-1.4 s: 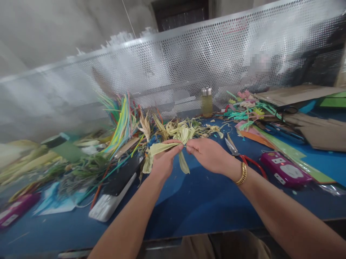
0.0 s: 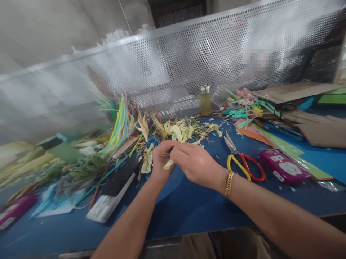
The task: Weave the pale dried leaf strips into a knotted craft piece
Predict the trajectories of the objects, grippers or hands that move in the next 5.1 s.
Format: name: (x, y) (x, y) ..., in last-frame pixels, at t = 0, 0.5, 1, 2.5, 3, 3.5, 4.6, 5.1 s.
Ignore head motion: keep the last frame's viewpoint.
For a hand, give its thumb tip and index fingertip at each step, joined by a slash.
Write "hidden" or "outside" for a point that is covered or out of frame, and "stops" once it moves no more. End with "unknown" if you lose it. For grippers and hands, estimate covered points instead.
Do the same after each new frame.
pale knotted dried leaf strips: (172, 160) (171, 163) (180, 141) (189, 138) (189, 139) (190, 142) (188, 142) (186, 144)
left hand: (181, 154)/(184, 149) (181, 153)/(182, 149) (183, 146)/(179, 138) unknown
right hand: (177, 160)/(175, 167) (178, 163)/(172, 170) (199, 128)/(199, 133) (191, 134)/(196, 140) (187, 138)/(193, 143) (188, 137)/(191, 141) (190, 139)/(194, 144) (191, 145)/(194, 150)

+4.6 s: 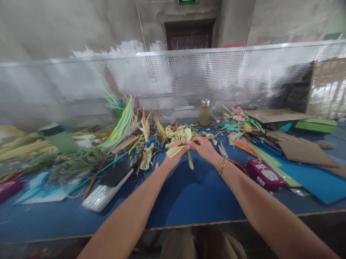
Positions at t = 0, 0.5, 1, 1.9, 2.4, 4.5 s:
right hand: (190, 142)/(193, 147) (190, 148)/(192, 153) (192, 146)/(193, 151) (191, 146)/(195, 152) (191, 141)/(194, 147) (184, 146)/(187, 135)

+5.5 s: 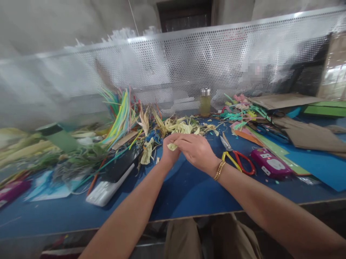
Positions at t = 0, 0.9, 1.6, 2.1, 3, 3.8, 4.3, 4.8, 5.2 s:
pale knotted dried leaf strips: (174, 146) (190, 138) (191, 140) (189, 136) (185, 135) (190, 133) (189, 134) (188, 134) (186, 131)
left hand: (187, 142)/(184, 144) (192, 140)/(190, 140) (192, 140)/(189, 143) (191, 142)/(190, 139) unknown
right hand: (179, 147)/(172, 149) (190, 133)/(193, 135) (190, 132)/(194, 137) (193, 136)/(190, 137) (191, 135)/(188, 135) (190, 130)/(194, 135) (188, 129)/(195, 135) (189, 130)/(192, 136) (186, 132)/(190, 137)

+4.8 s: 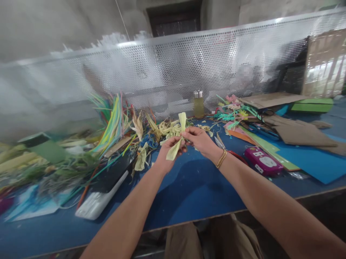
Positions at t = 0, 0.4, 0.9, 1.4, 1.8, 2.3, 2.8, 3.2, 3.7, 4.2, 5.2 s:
pale knotted dried leaf strips: (182, 137) (180, 134) (180, 137) (178, 136) (177, 136) (175, 134) (175, 135) (175, 133) (176, 134) stops
left hand: (187, 142)/(184, 142) (182, 137)/(182, 143) (186, 142)/(182, 139) (181, 141)/(180, 136) (181, 141)/(179, 135) (177, 137)/(176, 138) (178, 138)/(176, 137) (174, 136)/(173, 134) (176, 137)/(175, 134) (178, 137)/(178, 135) (179, 137)/(178, 135)
right hand: (182, 133)/(185, 139) (179, 135)/(184, 140) (183, 132)/(182, 134) (183, 135)/(182, 135) (182, 138)/(180, 134) (180, 137)/(181, 141) (180, 138)/(182, 142) (183, 135)/(185, 139) (180, 138)/(180, 140) (183, 137)/(183, 139) (183, 136)/(183, 137)

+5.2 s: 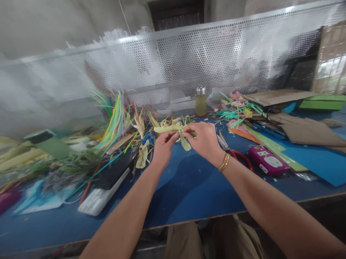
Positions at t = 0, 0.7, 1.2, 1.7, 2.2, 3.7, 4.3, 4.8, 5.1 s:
pale knotted dried leaf strips: (180, 132) (180, 134) (179, 134) (176, 133) (180, 135) (181, 136) (180, 138) (177, 142) (177, 145)
left hand: (180, 135)/(180, 133) (179, 136)/(178, 135) (178, 135)/(176, 135) (176, 134)/(175, 134) (181, 137)/(179, 138) (181, 139)/(179, 137) (181, 140)/(177, 139) (179, 141)/(175, 143) (180, 144)/(177, 145)
right hand: (184, 134)/(184, 135) (183, 134)/(184, 134) (179, 140)/(185, 137) (184, 139)/(182, 140) (183, 134)/(184, 137) (184, 138)/(184, 139) (183, 139)/(183, 138) (182, 143)/(177, 148) (181, 145)/(179, 151)

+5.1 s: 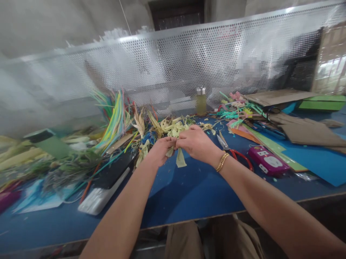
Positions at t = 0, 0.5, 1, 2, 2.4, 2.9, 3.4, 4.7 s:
pale knotted dried leaf strips: (177, 145) (177, 146) (177, 146) (180, 136) (181, 135) (183, 132) (181, 134) (172, 138)
left hand: (180, 144)/(177, 145) (180, 145)/(177, 144) (180, 145)/(178, 144) (181, 139)/(179, 138) (180, 139)/(180, 135) (182, 138)/(173, 129) (183, 137)/(178, 135) (171, 133)/(168, 135)
right hand: (181, 145)/(179, 150) (181, 145)/(180, 149) (182, 146)/(178, 150) (180, 136)/(182, 135) (181, 134)/(183, 141) (184, 130)/(186, 138) (182, 132)/(183, 141) (185, 143)/(171, 138)

